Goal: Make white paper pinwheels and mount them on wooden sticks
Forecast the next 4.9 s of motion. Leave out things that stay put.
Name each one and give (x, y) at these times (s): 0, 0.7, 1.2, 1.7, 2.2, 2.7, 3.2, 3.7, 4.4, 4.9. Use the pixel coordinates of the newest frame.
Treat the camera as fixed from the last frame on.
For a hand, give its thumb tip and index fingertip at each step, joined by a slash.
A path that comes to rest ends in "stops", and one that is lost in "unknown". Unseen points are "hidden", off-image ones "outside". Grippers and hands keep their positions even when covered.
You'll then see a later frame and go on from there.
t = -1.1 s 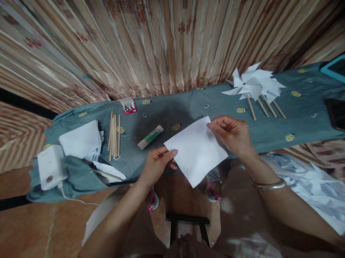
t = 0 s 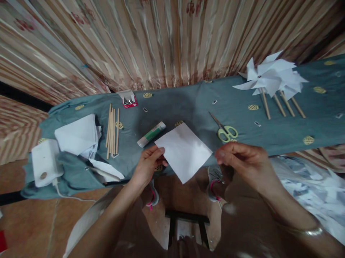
white square paper sheet: (184, 151) (178, 157) (181, 163) (182, 165) (183, 166) (180, 163) (179, 162) (176, 170) stops
white square paper sheet: hidden hidden hidden hidden hidden hidden hidden (168, 160) (128, 139) (123, 134)
left hand: (168, 149)/(165, 154) (154, 151)/(153, 152) (157, 150)/(153, 139) (157, 151)/(155, 144) (159, 152)/(157, 146) (160, 151)/(156, 141) (161, 153)/(159, 142) (163, 152)/(164, 153) (117, 143)/(115, 139) (106, 149)/(100, 141)
right hand: (218, 155)/(217, 165) (201, 153)/(200, 153) (196, 155)/(206, 161) (203, 151)/(198, 151) (202, 154)/(195, 152) (193, 148)/(195, 147) (191, 151)/(190, 160) (181, 157)/(181, 160) (180, 158)/(180, 160) (178, 160)/(179, 161)

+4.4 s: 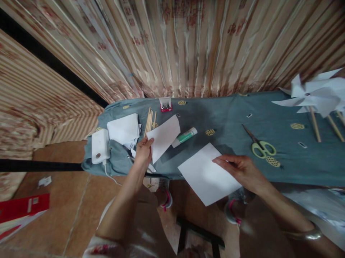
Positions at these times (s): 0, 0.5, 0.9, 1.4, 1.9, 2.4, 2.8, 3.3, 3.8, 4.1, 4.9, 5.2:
white square paper sheet: (209, 173) (208, 173) (212, 173) (217, 171) (226, 150) (220, 150) (222, 148) (227, 145) (224, 144) (219, 142) stops
white square paper sheet: (163, 137) (158, 132) (154, 128) stops
left hand: (157, 138)/(155, 135) (145, 142)/(142, 135) (141, 139)/(140, 132) (145, 156)/(141, 147) (199, 173)/(218, 159) (209, 171)/(213, 163) (212, 167)/(217, 164) (225, 163)/(225, 151) (210, 154)/(211, 140) (219, 167)/(230, 156) (222, 176)/(222, 156) (221, 175)/(222, 156)
right hand: (215, 162)/(211, 164) (213, 163)/(211, 165) (219, 164)/(215, 167) (224, 163)/(220, 165) (239, 142)/(235, 143) (240, 149)/(234, 143) (243, 157)/(239, 148) (241, 159)/(235, 155) (236, 142)/(232, 140) (231, 140)/(229, 141) (229, 139)/(230, 134) (229, 141)/(228, 134)

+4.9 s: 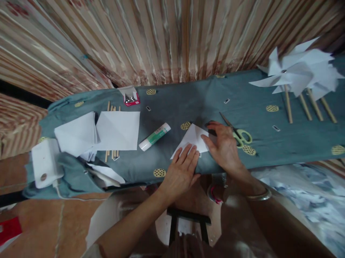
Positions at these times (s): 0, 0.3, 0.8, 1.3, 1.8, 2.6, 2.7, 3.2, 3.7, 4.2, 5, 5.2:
white square paper sheet: (194, 139) (194, 139) (192, 138) (193, 138) (198, 142) (200, 144) (201, 144) (202, 139) (215, 143) (209, 155) (197, 152) (196, 152)
left hand: (199, 174)/(199, 153) (199, 174)/(199, 153) (199, 174)/(200, 153) (198, 173)/(199, 152) (178, 174)/(180, 155) (179, 159)/(183, 143) (178, 157)/(184, 141) (183, 151)/(190, 146) (188, 153)/(196, 149) (193, 169)/(201, 163) (184, 169)/(181, 148) (183, 168)/(184, 152)
right hand: (203, 135)/(205, 128) (204, 137)/(203, 127) (201, 139)/(196, 131) (199, 142)/(196, 131) (225, 141)/(227, 125) (217, 147)/(217, 136) (217, 148)/(221, 132) (221, 153)/(220, 148) (234, 150)/(218, 142) (230, 163)/(218, 154) (211, 149)/(213, 152) (207, 146)/(207, 147)

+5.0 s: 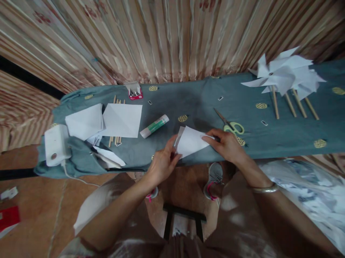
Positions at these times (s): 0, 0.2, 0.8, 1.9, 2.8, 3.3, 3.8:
white square paper sheet: (191, 141) (190, 141) (188, 141) (188, 139) (191, 139) (189, 141) (183, 145)
left hand: (178, 155)/(177, 136) (178, 155)/(179, 141) (176, 153)/(179, 145) (178, 150)/(179, 149) (170, 165)/(182, 153) (157, 178)/(166, 162) (165, 165)/(176, 169)
right hand: (203, 137)/(206, 141) (200, 135)/(201, 137) (197, 133)/(198, 135) (185, 146)/(193, 125) (217, 135)/(221, 123) (223, 133)/(227, 121) (203, 143)/(198, 140)

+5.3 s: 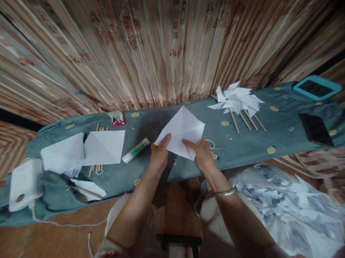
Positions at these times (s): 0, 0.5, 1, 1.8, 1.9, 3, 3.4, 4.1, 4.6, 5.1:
white square paper sheet: (182, 132) (165, 128) (163, 126) (156, 125) stops
green-handled scissors: (210, 144) (202, 143) (198, 140) (200, 149) (200, 149) (181, 160) (180, 160) (180, 161) (178, 161) (177, 158)
left hand: (171, 133)/(167, 132) (153, 131)/(150, 129) (152, 129)/(148, 127) (145, 128)/(141, 128) stops
right hand: (182, 140)/(185, 136) (210, 147)/(210, 143) (202, 144)/(200, 137) (201, 155)/(201, 151) (201, 155)/(200, 150) (182, 165)/(174, 164) (182, 165)/(173, 163) (180, 166)/(173, 165) (178, 165)/(171, 164) (175, 162)/(170, 161)

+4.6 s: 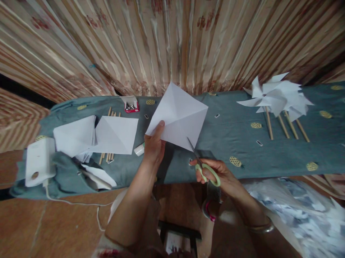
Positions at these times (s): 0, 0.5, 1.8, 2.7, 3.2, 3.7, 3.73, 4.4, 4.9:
white square paper sheet: (177, 118) (178, 118) (182, 122) (184, 123) (181, 121) (184, 123) (184, 123) (186, 124) (186, 125)
left hand: (164, 121)/(161, 118) (165, 120)/(161, 117) (170, 123)/(166, 122) (171, 124)/(167, 123) (168, 123)/(164, 120) (171, 124)/(167, 122) (171, 124)/(167, 122) (173, 126)/(169, 122) (174, 126)/(169, 123)
right hand: (201, 170)/(189, 165) (197, 166)/(188, 161) (198, 165)/(193, 166) (200, 164)/(194, 167) (196, 166)/(190, 163) stops

